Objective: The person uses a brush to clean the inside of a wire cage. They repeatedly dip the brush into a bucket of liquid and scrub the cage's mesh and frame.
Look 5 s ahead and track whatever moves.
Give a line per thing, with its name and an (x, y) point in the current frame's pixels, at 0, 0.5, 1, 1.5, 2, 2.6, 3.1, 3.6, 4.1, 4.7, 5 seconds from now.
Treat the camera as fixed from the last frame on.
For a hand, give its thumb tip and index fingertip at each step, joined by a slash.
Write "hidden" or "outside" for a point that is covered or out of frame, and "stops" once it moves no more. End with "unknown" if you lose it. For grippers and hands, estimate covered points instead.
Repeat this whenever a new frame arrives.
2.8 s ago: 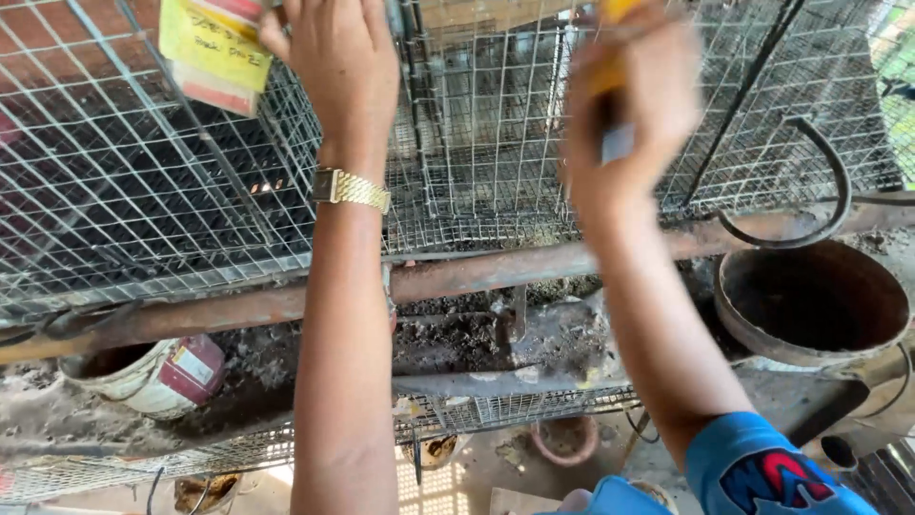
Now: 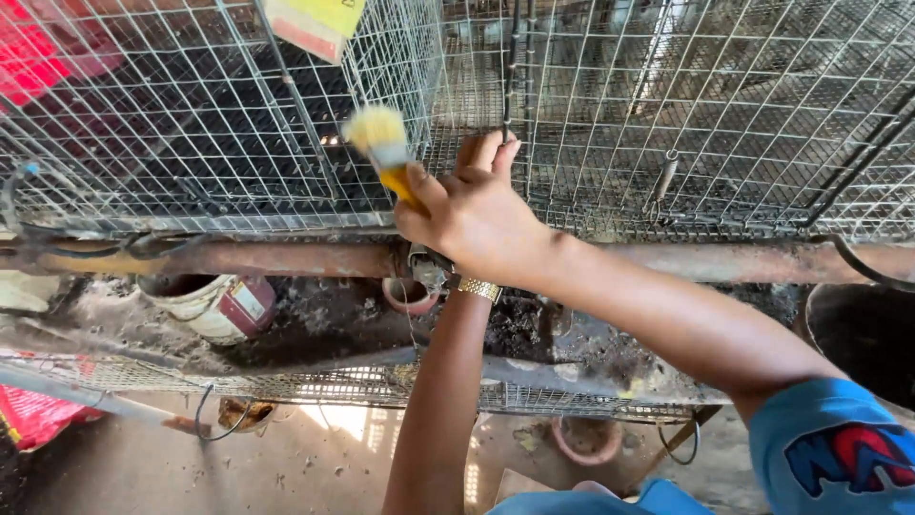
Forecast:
yellow-handled paintbrush: (396, 172) (385, 86) (375, 79) (404, 103) (437, 131) (541, 98) (495, 122) (493, 267) (777, 223) (529, 163) outside
left hand: (506, 152)/(501, 158) (506, 170)/(502, 174) (497, 155)/(497, 164) (498, 154)/(496, 158) (315, 100)/(313, 78) (334, 71)/(346, 79) (343, 125)/(344, 107) (360, 125)/(355, 101) (532, 113)/(518, 88) (520, 121)/(493, 96) (507, 119)/(491, 87)
right hand: (421, 170)/(423, 176) (415, 106)/(393, 103) (416, 85)/(381, 81) (428, 89)/(429, 87) (458, 151)/(455, 162) (506, 84)/(534, 94) (503, 173)/(499, 191) (534, 281)/(491, 286) (744, 278)/(742, 268) (533, 209)/(540, 203) (914, 124)/(894, 130)

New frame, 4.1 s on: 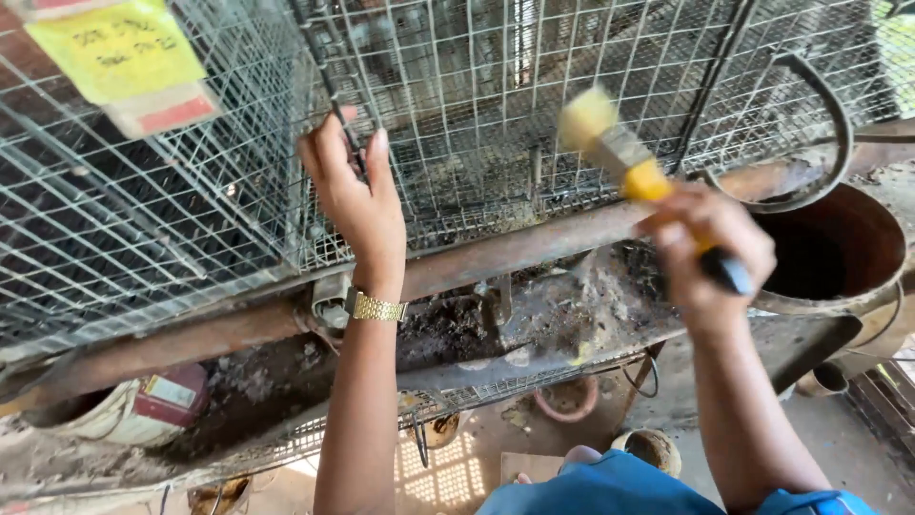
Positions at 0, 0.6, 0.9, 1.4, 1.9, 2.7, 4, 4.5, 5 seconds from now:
yellow-handled paintbrush: (646, 182) (376, 192) outside (455, 198) (582, 181) (574, 220) (646, 213) (769, 148) (855, 55)
left hand: (379, 129)/(353, 106) (376, 137)/(338, 117) (358, 140)/(328, 110) (359, 140)/(322, 115) (356, 142)/(329, 112) (350, 147)/(324, 116) (343, 146)/(312, 117) (396, 99)/(319, 69) (413, 84)/(338, 68)
right hand: (632, 244)/(629, 232) (396, 240)/(403, 230) (727, 66)/(712, 74) (466, 255)/(457, 245) (578, 214)/(573, 210) (576, 256)/(571, 259) (645, 236)/(642, 229) (770, 171)/(765, 163) (914, 86)/(898, 77)

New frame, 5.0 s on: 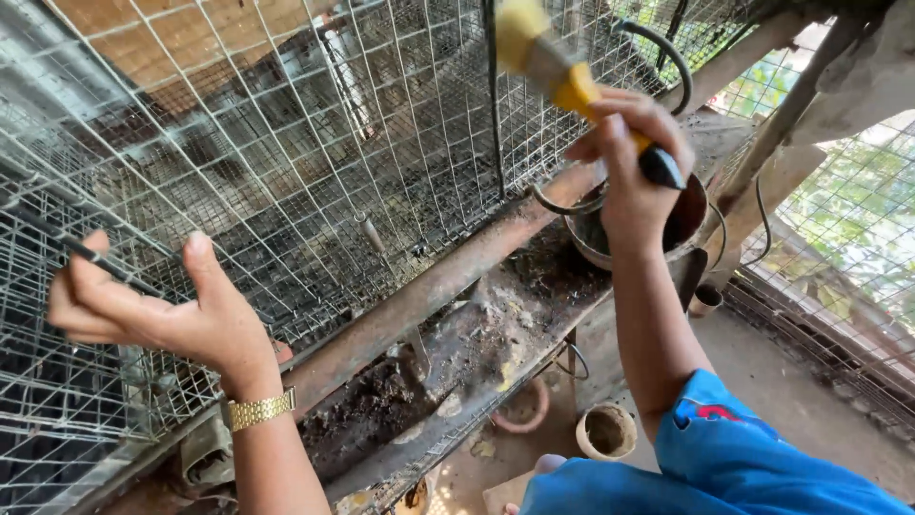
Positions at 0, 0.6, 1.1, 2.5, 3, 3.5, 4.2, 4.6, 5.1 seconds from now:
yellow-handled paintbrush: (578, 92) (559, 67) (603, 31) outside outside (544, 15) (444, 94) (491, 183) (551, 177)
left hand: (187, 228)/(90, 236) (194, 225)/(107, 240) (199, 233)/(72, 250) (330, 192)/(269, 153) (327, 190)/(262, 147) (328, 181)/(262, 149) (327, 185)/(266, 151) (309, 187)/(262, 151) (310, 194)/(264, 154)
right hand: (624, 106)/(612, 102) (576, 93)/(570, 92) (659, 43)/(638, 43) outside outside unknown

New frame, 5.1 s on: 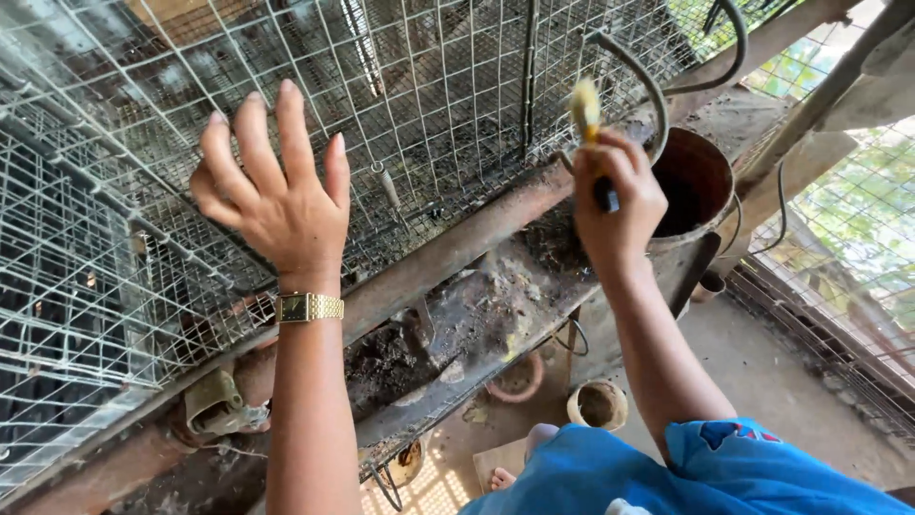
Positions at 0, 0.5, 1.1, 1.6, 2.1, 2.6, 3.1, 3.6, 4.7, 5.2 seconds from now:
yellow-handled paintbrush: (592, 140) (589, 147) (588, 115) (630, 89) (583, 136) (608, 88) (632, 63) (627, 70) (609, 92) (594, 137)
right hand: (587, 157)/(583, 149) (591, 126)/(584, 125) (586, 107)/(582, 108) (614, 95)/(613, 101) (578, 130)/(575, 134) (609, 108)/(605, 110) (635, 83)/(627, 82) (618, 95)/(615, 95) (594, 102)/(595, 103) (588, 130)/(589, 136)

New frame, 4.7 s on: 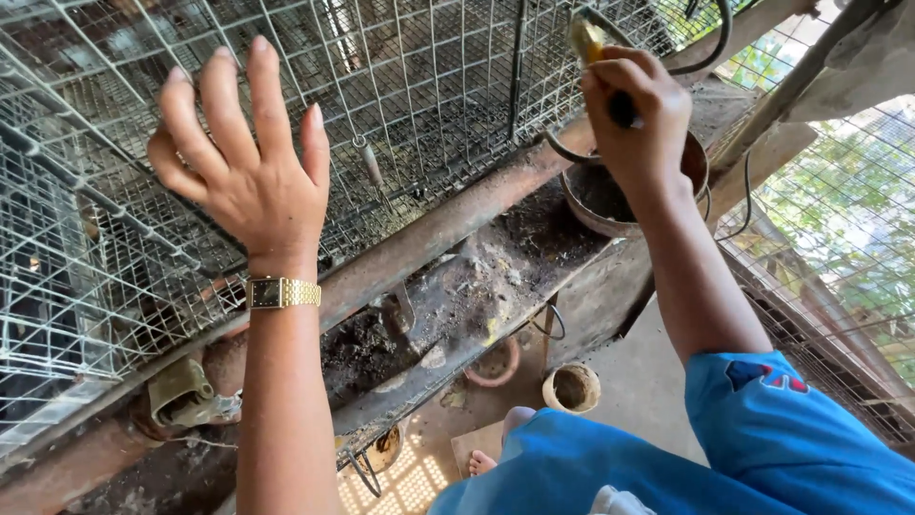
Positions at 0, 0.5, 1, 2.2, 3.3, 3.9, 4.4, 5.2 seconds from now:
yellow-handled paintbrush: (602, 69) (584, 117) (599, 81) (662, 82) (608, 119) (594, 148) (612, 148) (610, 136)
left hand: (315, 114)/(263, 49) (317, 115)/(264, 52) (316, 113)/(262, 50) (311, 118)/(258, 55) (315, 123)/(258, 55) (315, 123)/(262, 59) (319, 122)/(264, 56) (333, 92)/(271, 44)
right hand: (587, 79)/(587, 81) (579, 109)/(579, 116) (586, 94)/(586, 99) (677, 97)/(668, 96) (645, 129)/(635, 130) (624, 160)/(616, 150) (640, 157)/(628, 151) (647, 142)/(633, 143)

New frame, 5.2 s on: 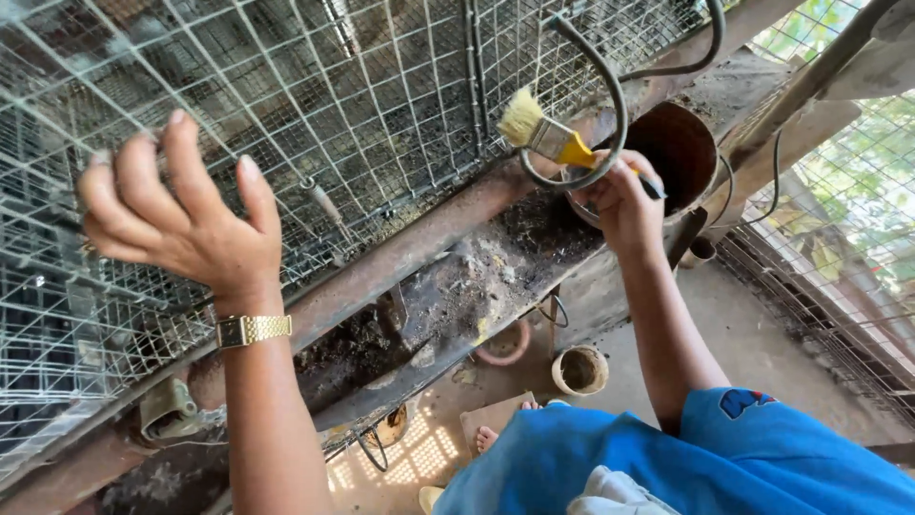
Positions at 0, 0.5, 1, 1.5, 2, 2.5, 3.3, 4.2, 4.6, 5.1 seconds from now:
yellow-handled paintbrush: (578, 152) (620, 144) (641, 119) (631, 121) (644, 102) (619, 109) (596, 141) (583, 143) (674, 106) (642, 118)
left hand: (244, 165)/(187, 117) (208, 147)/(199, 137) (203, 140)/(198, 130) (202, 145)/(196, 126) (202, 153)/(193, 130) (203, 157)/(195, 131) (205, 156)/(197, 129) (201, 153)/(182, 124) (194, 154)/(172, 125) (198, 154)/(185, 150)
right hand: (615, 159)/(601, 159) (643, 155)/(626, 156) (655, 136)/(638, 136) (643, 145)/(629, 143) (653, 130)/(634, 127) (651, 129)/(635, 122) (621, 152)/(606, 148) (598, 153)/(595, 152) (672, 124)/(663, 139) (673, 125)/(676, 119)

